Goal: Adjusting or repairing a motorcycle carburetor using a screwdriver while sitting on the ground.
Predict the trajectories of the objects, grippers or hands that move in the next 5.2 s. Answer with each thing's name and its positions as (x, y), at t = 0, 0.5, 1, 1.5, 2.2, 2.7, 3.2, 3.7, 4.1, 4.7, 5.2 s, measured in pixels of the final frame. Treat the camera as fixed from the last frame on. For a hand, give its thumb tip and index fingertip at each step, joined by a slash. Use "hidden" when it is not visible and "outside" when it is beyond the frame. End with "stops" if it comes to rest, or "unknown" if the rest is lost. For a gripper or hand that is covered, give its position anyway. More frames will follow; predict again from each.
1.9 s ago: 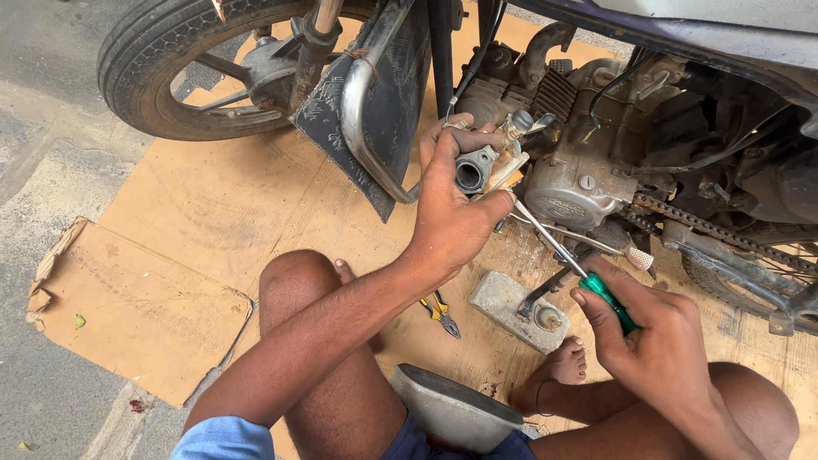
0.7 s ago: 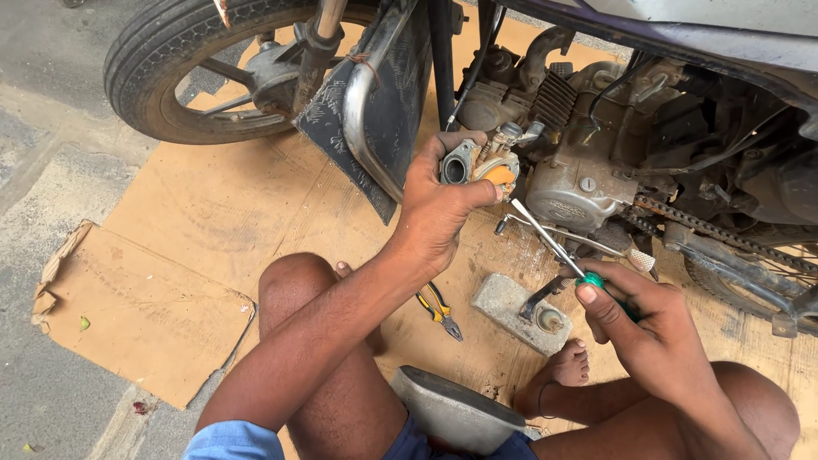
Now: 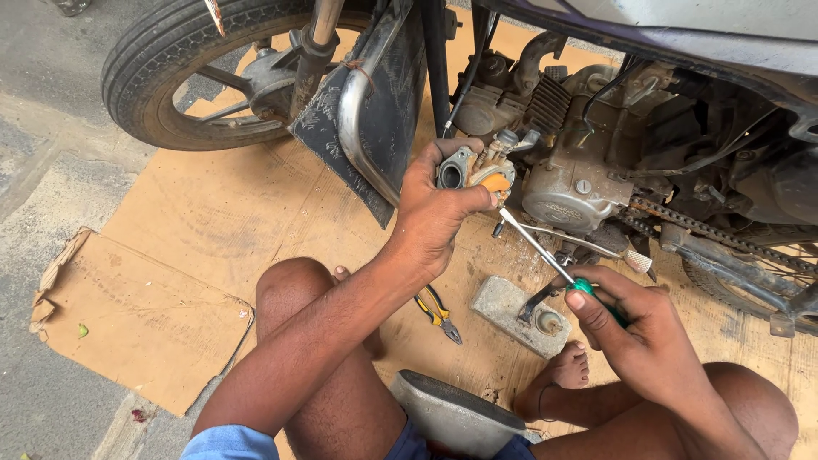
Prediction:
left hand: (492, 202)/(481, 147) (489, 202)/(480, 147) (489, 205)/(480, 149) (490, 206)/(480, 150) (513, 188)/(482, 153) (521, 185)/(492, 157) (505, 177)/(474, 148) (498, 173)/(476, 145) stops
right hand: (570, 300)/(564, 280) (571, 301)/(564, 283) (569, 301)/(564, 283) (570, 299)/(562, 282) (580, 290)/(566, 310) stops

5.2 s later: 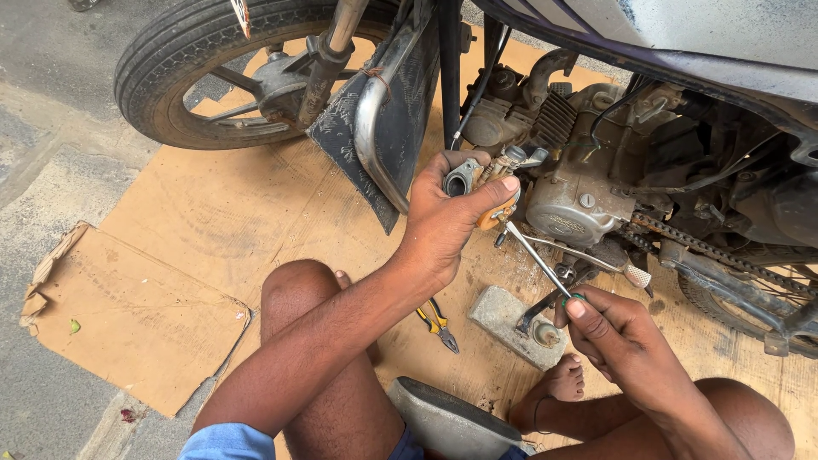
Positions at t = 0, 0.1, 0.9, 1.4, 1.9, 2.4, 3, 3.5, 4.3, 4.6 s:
metal carburetor with orange float: (486, 183) (486, 182) (485, 183) (486, 182) (483, 180) (484, 181) (477, 176) (465, 174) stops
green-handled screwdriver: (564, 291) (564, 291) (563, 291) (563, 291) (559, 292) (556, 292) (552, 290) (549, 286) (539, 288) (551, 290)
left hand: (509, 185)/(488, 157) (509, 186)/(488, 158) (509, 186)/(487, 159) (510, 187)/(489, 158) (519, 182)/(492, 165) (511, 179)/(487, 166) (503, 175)/(482, 162) (487, 168)/(467, 159) (496, 172)/(477, 162) (487, 164)/(466, 154)
right hand: (578, 303)/(564, 325) (578, 303)/(564, 325) (576, 304)/(562, 326) (575, 304)/(561, 326) (564, 305)/(559, 327) (553, 305)/(558, 317) (546, 307)/(574, 319) (541, 292)/(568, 281) (563, 291)/(529, 311) (556, 304)/(540, 318)

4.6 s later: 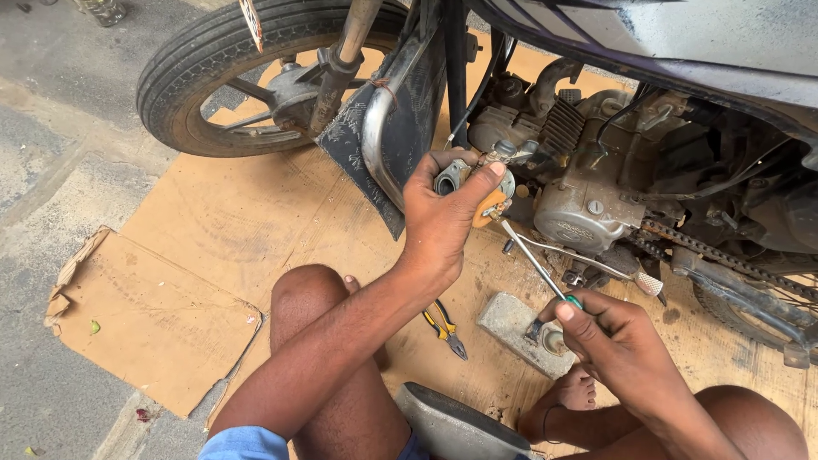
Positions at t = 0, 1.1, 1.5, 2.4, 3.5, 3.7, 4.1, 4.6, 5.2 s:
left hand: (495, 170)/(474, 159) (502, 176)/(482, 163) (505, 176)/(484, 164) (504, 176)/(484, 167) (502, 178)/(483, 163) (506, 180)/(488, 171) (504, 181)/(486, 174) stops
right hand: (565, 309)/(549, 322) (569, 310)/(548, 331) (570, 309)/(551, 330) (572, 310)/(552, 329) (572, 310)/(554, 329) (576, 301)/(554, 326) (569, 303)/(553, 328) (559, 305)/(565, 327) (555, 307)/(566, 317)

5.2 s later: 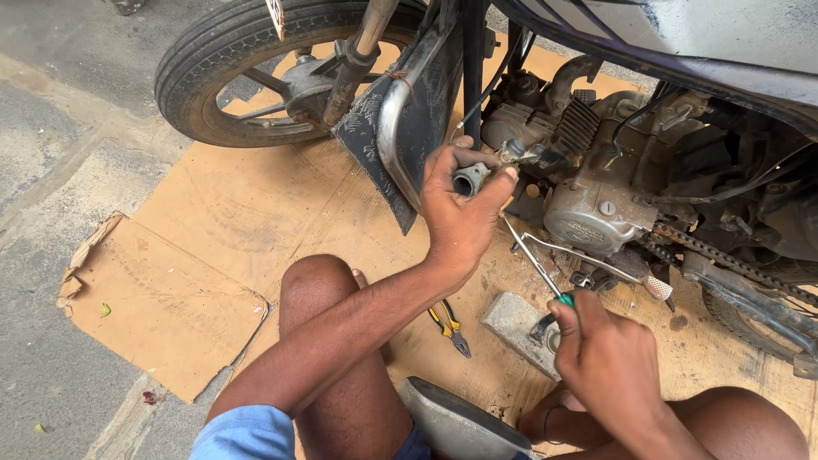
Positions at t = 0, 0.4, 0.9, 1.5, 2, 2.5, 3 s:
metal carburetor with orange float: (486, 180) (484, 179) (483, 181) (486, 184) (488, 187) (489, 191) (513, 197)
green-handled screwdriver: (557, 293) (556, 292) (560, 291) (573, 288) (570, 288) (595, 271) (563, 229)
left hand: (508, 173)/(493, 167) (507, 176)/(492, 168) (505, 172)/(486, 166) (500, 167)/(485, 160) (505, 178)/(489, 165) (509, 184)/(493, 173) (535, 194)/(525, 178)
right hand: (563, 306)/(574, 317) (550, 310)/(576, 304) (553, 304)/(581, 285) (563, 306)/(586, 287) (571, 299)/(575, 288) (599, 283)/(573, 288) (556, 229)/(537, 238)

